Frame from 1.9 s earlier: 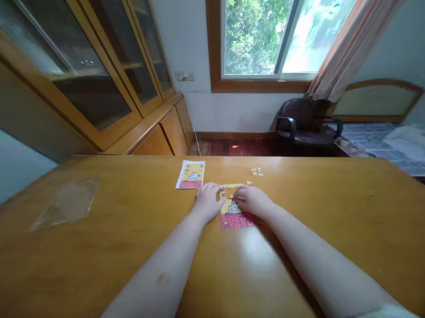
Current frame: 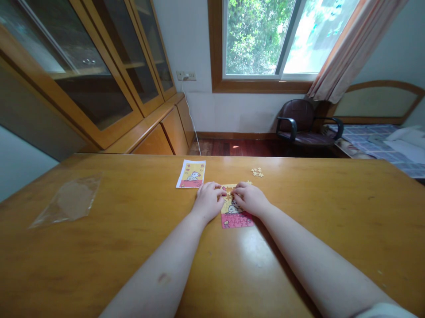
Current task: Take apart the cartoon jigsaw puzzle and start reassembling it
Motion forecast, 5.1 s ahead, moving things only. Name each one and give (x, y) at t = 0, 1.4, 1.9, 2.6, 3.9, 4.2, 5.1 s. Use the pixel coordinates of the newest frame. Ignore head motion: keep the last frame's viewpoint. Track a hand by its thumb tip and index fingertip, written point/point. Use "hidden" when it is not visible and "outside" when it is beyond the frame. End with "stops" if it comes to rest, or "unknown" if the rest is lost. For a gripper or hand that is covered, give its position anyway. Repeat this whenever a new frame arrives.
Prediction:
small yellow jigsaw piece: (250, 183) (249, 184) (235, 198) (234, 198) (229, 195) stops
right hand: (234, 194)/(231, 195) (251, 184)/(252, 186) (238, 200)/(235, 200) (238, 200)/(235, 200) (231, 194)/(230, 195) (230, 195)/(228, 193) (232, 191)/(234, 193)

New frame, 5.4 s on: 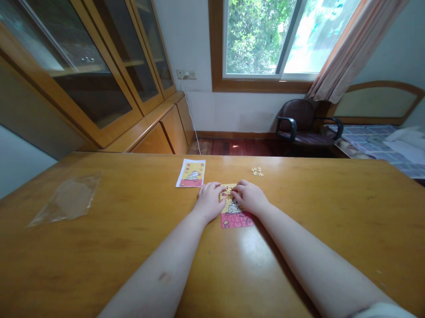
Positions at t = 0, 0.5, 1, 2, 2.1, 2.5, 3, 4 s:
small yellow jigsaw piece: (230, 192) (229, 192) (229, 191) (227, 190) (227, 190) (228, 189) (227, 186) (235, 185)
right hand: (232, 192)/(232, 193) (233, 191)/(234, 193) (232, 192)/(231, 192) (226, 187)/(231, 188) (226, 189)/(231, 189) (228, 190)/(231, 188) (229, 186)/(228, 187) (238, 184)/(233, 185)

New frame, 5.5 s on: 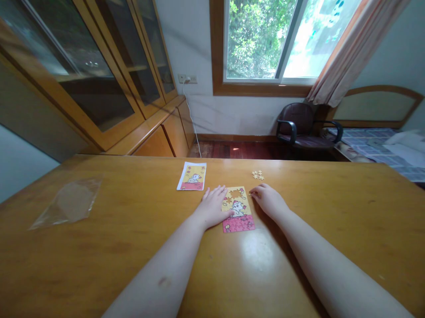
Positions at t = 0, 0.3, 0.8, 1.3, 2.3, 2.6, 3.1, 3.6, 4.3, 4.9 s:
small yellow jigsaw piece: hidden hidden hidden (254, 202) (238, 208) (234, 205) (235, 203) (232, 202) stops
right hand: (252, 193)/(250, 194) (253, 194)/(253, 194) (253, 194)/(254, 195) (257, 203)/(256, 201) (241, 213)/(237, 216) (241, 211)/(234, 208) (240, 209)/(235, 205) (235, 213)/(232, 203) (234, 213)/(232, 204) (251, 186)/(253, 178)

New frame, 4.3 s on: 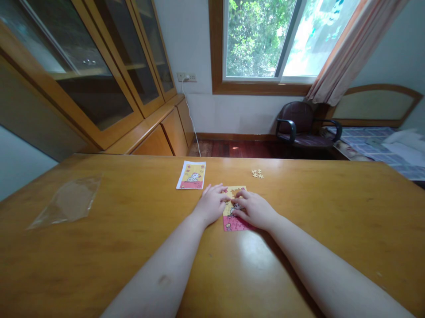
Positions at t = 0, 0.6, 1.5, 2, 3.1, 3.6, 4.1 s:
bunch of yellow jigsaw pieces: (257, 174) (257, 173) (259, 184) (260, 191) stops
left hand: (223, 201)/(232, 201) (225, 201)/(231, 191) (236, 215)/(233, 190) (235, 213)/(234, 191) (234, 209)/(234, 191) stops
right hand: (233, 212)/(231, 203) (250, 185)/(252, 177) (250, 200)/(251, 184) (268, 185)/(261, 181) (265, 189)/(266, 190) stops

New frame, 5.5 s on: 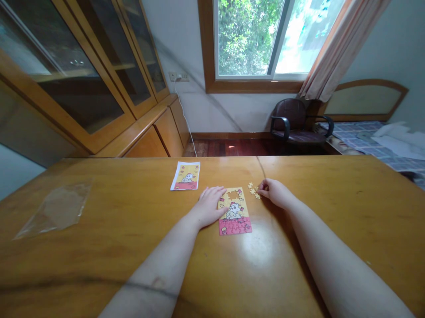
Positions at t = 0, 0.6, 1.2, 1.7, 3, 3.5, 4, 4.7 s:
small yellow jigsaw piece: (258, 190) (229, 197) (228, 196) (228, 197) hidden hidden hidden hidden
left hand: (228, 208)/(228, 191) (227, 198)/(227, 199) (223, 194)/(224, 198) (223, 197)/(223, 190) (225, 203)/(227, 196) stops
right hand: (258, 192)/(261, 192) (230, 200)/(230, 200) (232, 197)/(230, 197) (235, 191)/(234, 194) (234, 193)/(234, 195) (235, 193)/(234, 195) (246, 182)/(243, 185) (264, 194)/(261, 195)

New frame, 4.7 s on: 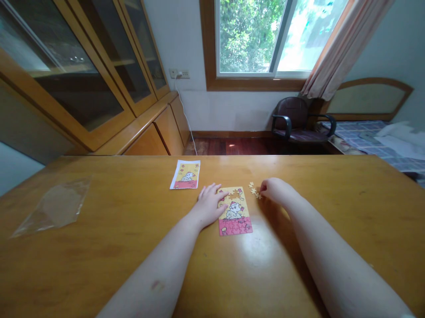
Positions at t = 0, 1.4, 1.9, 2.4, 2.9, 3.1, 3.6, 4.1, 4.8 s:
small yellow jigsaw piece: (252, 184) (252, 188) (253, 190) (236, 194) stops
right hand: (265, 193)/(262, 194) (255, 190)/(255, 187) (255, 191)/(254, 191) (239, 196)/(235, 195) (240, 195)/(236, 194) (240, 195)/(237, 194) (245, 196)/(239, 198) (253, 186)/(251, 188) (252, 194)/(251, 194)

